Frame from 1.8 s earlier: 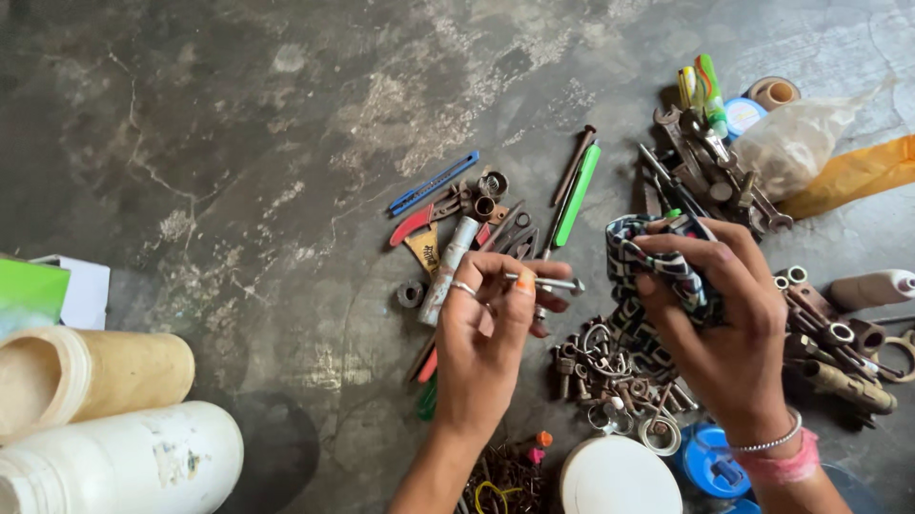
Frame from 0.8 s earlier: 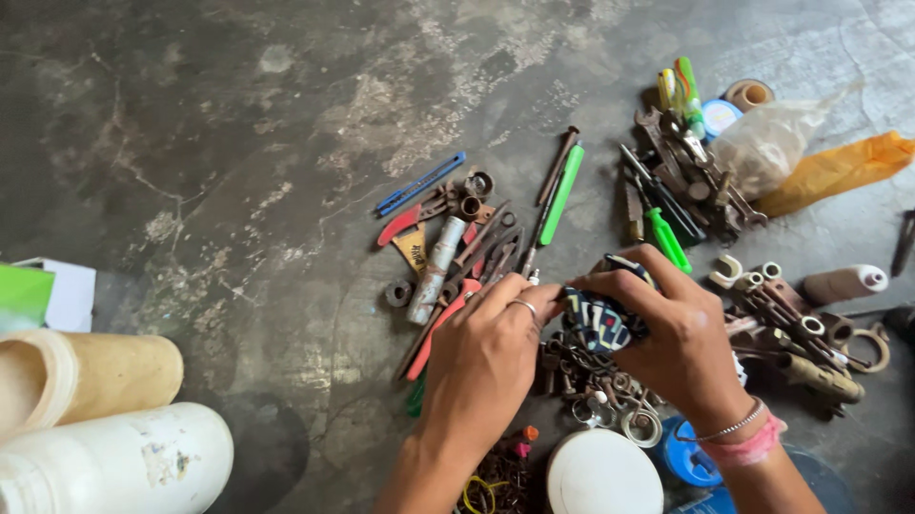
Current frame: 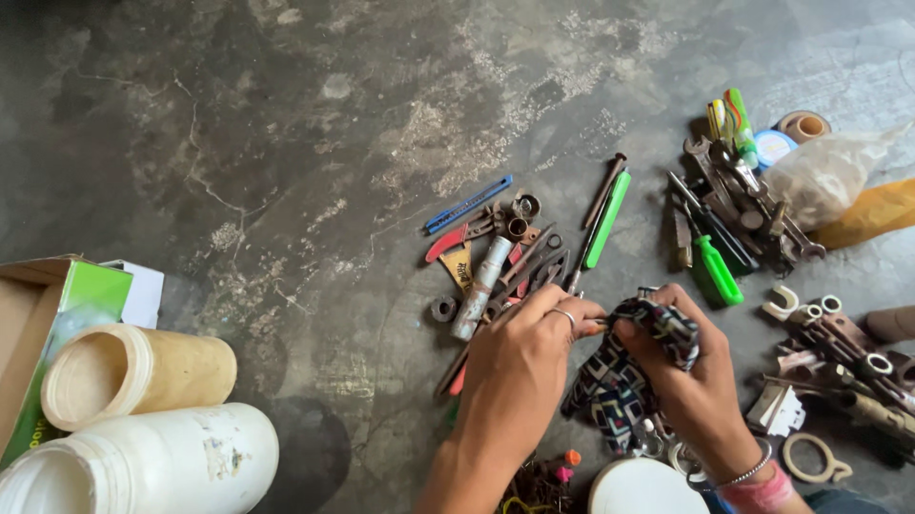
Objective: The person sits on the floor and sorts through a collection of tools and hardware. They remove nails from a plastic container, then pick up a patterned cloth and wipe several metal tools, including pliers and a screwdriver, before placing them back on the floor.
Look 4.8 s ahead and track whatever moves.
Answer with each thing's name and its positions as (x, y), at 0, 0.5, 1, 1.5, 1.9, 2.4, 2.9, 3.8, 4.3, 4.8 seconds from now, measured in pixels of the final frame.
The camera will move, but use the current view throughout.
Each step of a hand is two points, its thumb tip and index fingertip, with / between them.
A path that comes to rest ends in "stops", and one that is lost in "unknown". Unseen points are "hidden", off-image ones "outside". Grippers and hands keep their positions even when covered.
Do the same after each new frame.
dark patterned cloth: (629, 364) (670, 350) (666, 325) (665, 330) (670, 325) (674, 320) (717, 304) (631, 384) (661, 330) (677, 299)
small silver bolt with nut: (600, 318) hidden hidden hidden (352, 315) stops
silver metal pipe: (482, 287) (482, 287) (482, 287) (482, 287) (482, 287) (479, 277) (509, 280) (504, 287) (503, 283) (572, 289)
left hand: (568, 323)/(593, 313) (430, 258)/(449, 252) (342, 315)/(344, 306) (350, 325)/(363, 308) (457, 344)/(434, 286) (462, 260)/(421, 221) (508, 246)/(488, 222) (501, 395)/(486, 353) (538, 325)/(485, 288) (566, 329)/(579, 314)
right hand: (618, 328)/(633, 327) (689, 295)/(662, 309) (687, 271)/(662, 279) (685, 273)/(660, 281) (689, 273)/(663, 279) (693, 269)/(665, 274) (745, 248)/(727, 248) (606, 354)/(597, 310) (667, 286)/(649, 281) (731, 260)/(665, 252)

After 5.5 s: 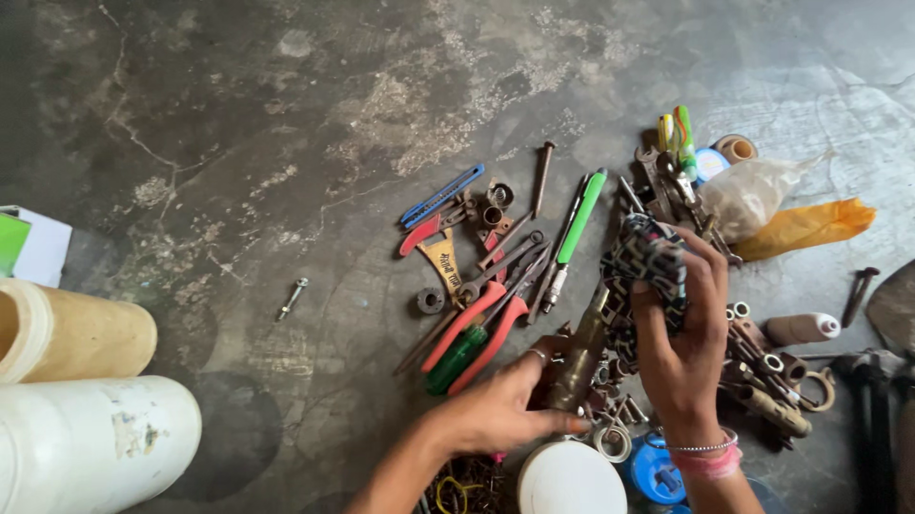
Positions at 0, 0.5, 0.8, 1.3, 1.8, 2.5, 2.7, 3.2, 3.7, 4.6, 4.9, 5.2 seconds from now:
dark patterned cloth: (643, 271) (611, 285) (540, 296) (586, 295) (475, 354) (508, 332) (504, 332) (507, 339) (541, 315) (543, 327) (499, 336) (433, 439)
silver metal pipe: (580, 354) (536, 302) (497, 334) (524, 319) (447, 283) (459, 276) (486, 267) (485, 287) (494, 299) (450, 265) (404, 243) (413, 232)
left hand: (580, 427)/(573, 341) (528, 370)/(517, 282) (474, 292)/(510, 303) (501, 302)/(525, 310) (418, 264)/(456, 270) (431, 266)/(455, 261) (448, 269)/(468, 269) (455, 282)/(484, 302) (469, 289)/(497, 297) (434, 265)/(420, 247) (386, 236)/(409, 240) (388, 221)/(414, 220)
right hand: (631, 287)/(642, 245) (611, 296)/(629, 246) (534, 338)/(508, 293) (586, 314)/(582, 257) (473, 400)/(451, 347) (502, 356)/(504, 309) (499, 355)/(490, 312) (517, 373)/(487, 329) (531, 341)/(517, 295) (530, 335)/(524, 292) (495, 371)/(481, 329) (448, 456)/(425, 445)

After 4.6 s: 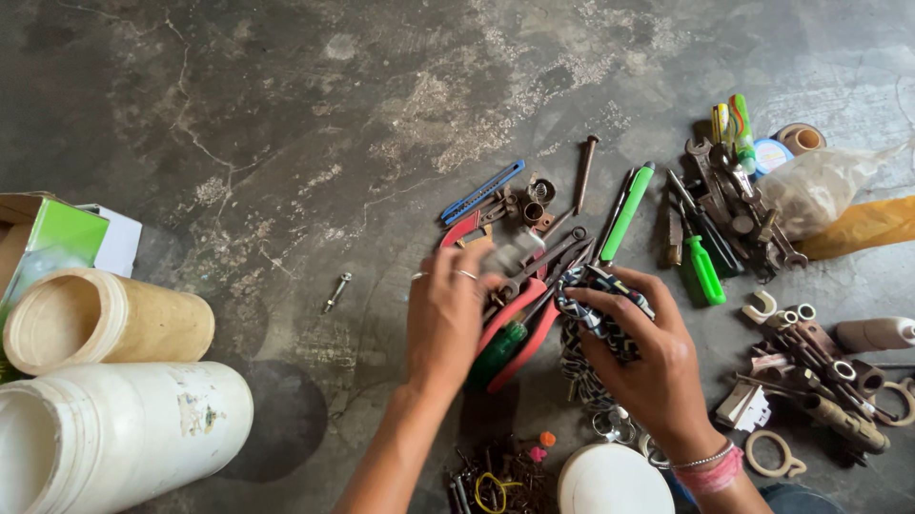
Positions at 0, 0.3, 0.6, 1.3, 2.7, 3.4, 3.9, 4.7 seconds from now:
dark patterned cloth: (598, 326) (552, 334) (486, 434) (619, 299) (616, 317) (610, 300) (621, 295) (632, 311)
silver metal pipe: (500, 261) (453, 240) (461, 229) (517, 237) (491, 231) (326, 314) (549, 299) (420, 292)
left hand: (485, 262)/(470, 244) (436, 233)/(457, 237) (438, 219)/(463, 218) (520, 234)/(512, 221) (481, 213)/(500, 219) (334, 341)/(331, 286) (542, 312)/(528, 268) (564, 364)/(576, 313)
right hand: (584, 333)/(578, 289) (547, 368)/(534, 326) (500, 451)/(478, 439) (603, 317)/(600, 280) (596, 335)/(612, 297) (613, 296)/(620, 260) (649, 288)/(648, 250) (648, 295)/(634, 302)

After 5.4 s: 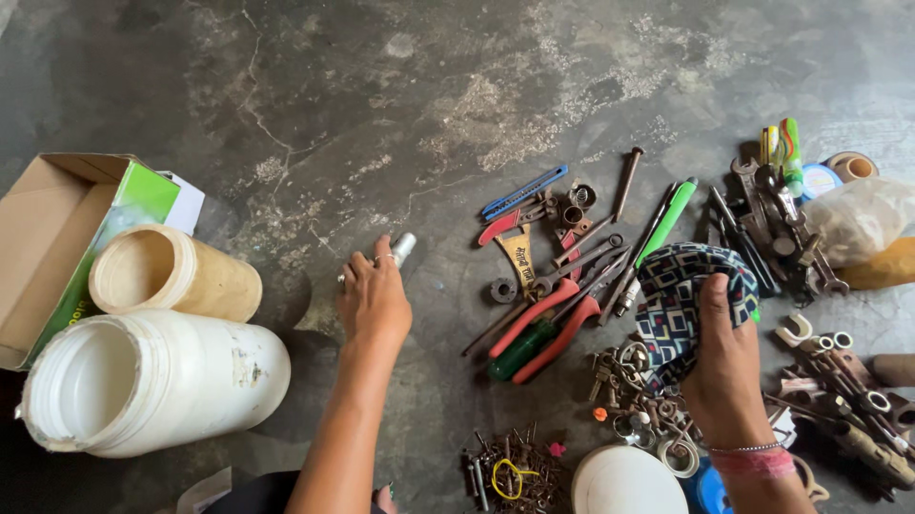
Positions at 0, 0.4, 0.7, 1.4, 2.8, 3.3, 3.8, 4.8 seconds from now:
dark patterned cloth: (686, 303) (685, 300) (684, 302) (677, 302) (682, 292) (668, 293) (572, 316) (696, 304)
silver metal pipe: (392, 263) (391, 263) (396, 263) hidden (399, 288) stops
long rusty nail: (583, 238) (583, 238) (583, 238) (583, 238) (575, 239) (479, 307) (547, 276) (628, 295)
left hand: (389, 288)/(382, 237) (391, 297)/(382, 240) (395, 297)/(385, 232) (412, 285)/(410, 232) (557, 254)/(550, 239) (474, 238)/(506, 230) (527, 262)/(561, 245) (628, 328)/(632, 278)
right hand: (722, 277)/(692, 270) (717, 275)/(689, 269) (714, 274)/(688, 269) (708, 275)/(681, 272) (704, 265)/(681, 264) (729, 273)/(694, 254) (567, 359)/(549, 309) (697, 283)/(712, 247)

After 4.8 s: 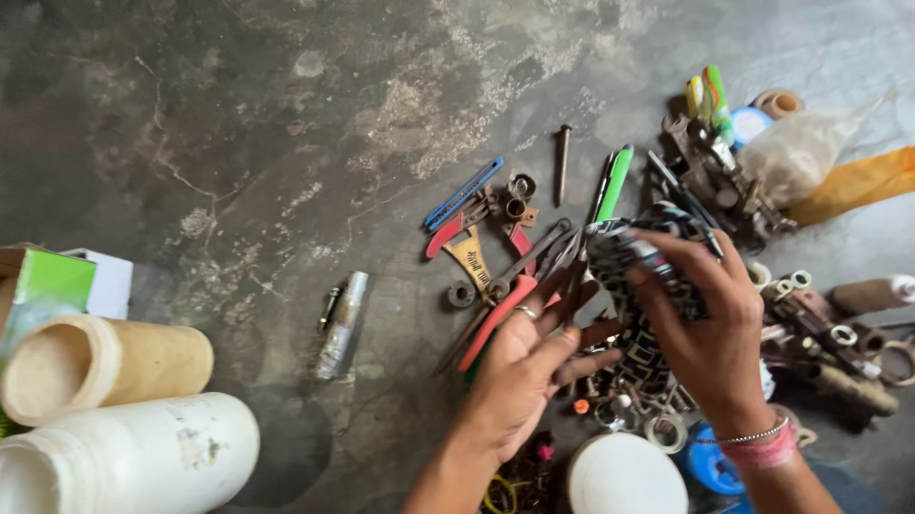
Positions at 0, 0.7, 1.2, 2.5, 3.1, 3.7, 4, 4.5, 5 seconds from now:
dark patterned cloth: (640, 293) (627, 306) (660, 312) (609, 321) (595, 315) (594, 315) (634, 296) (639, 296) (666, 285)
long rusty nail: (575, 293) (576, 300) (558, 264) (570, 317) (555, 307) (552, 302) (581, 298) (586, 300) (607, 295)
left hand: (578, 328)/(579, 272) (584, 319)/(590, 284) (568, 307)/(577, 278) (559, 353)/(554, 304) (539, 340)/(533, 285) (535, 336)/(533, 284) (567, 337)/(555, 296) (552, 336)/(561, 301) (544, 327)/(570, 295)
right hand: (639, 271)/(646, 232) (606, 312)/(632, 275) (624, 303)/(636, 279) (584, 323)/(587, 294) (573, 323)/(575, 294) (576, 323)/(579, 296) (610, 287)/(620, 267) (610, 286)/(620, 264) (644, 289)/(688, 224)

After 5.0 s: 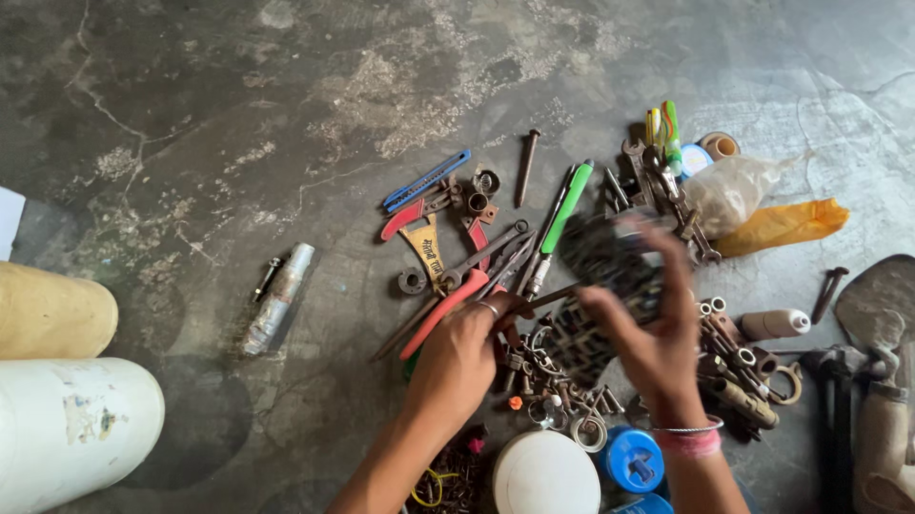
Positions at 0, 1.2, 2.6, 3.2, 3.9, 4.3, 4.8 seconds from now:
dark patterned cloth: (608, 293) (597, 287) (596, 308) (635, 299) (565, 305) (579, 297) (632, 288)
long rusty nail: (548, 298) (531, 296) (522, 300) (558, 257) (541, 325) (555, 325) (575, 325)
left hand: (485, 325)/(513, 295) (520, 302)/(510, 297) (487, 268)/(489, 333) (525, 296)/(528, 337) (570, 333)/(534, 333) (571, 337)/(540, 343) (549, 326)/(528, 350)
right hand: (587, 294)/(633, 238) (595, 271)/(616, 238) (579, 309)/(604, 257) (696, 264)/(635, 261) (570, 347)/(545, 303) (591, 336)/(555, 297) (637, 309)/(621, 277)

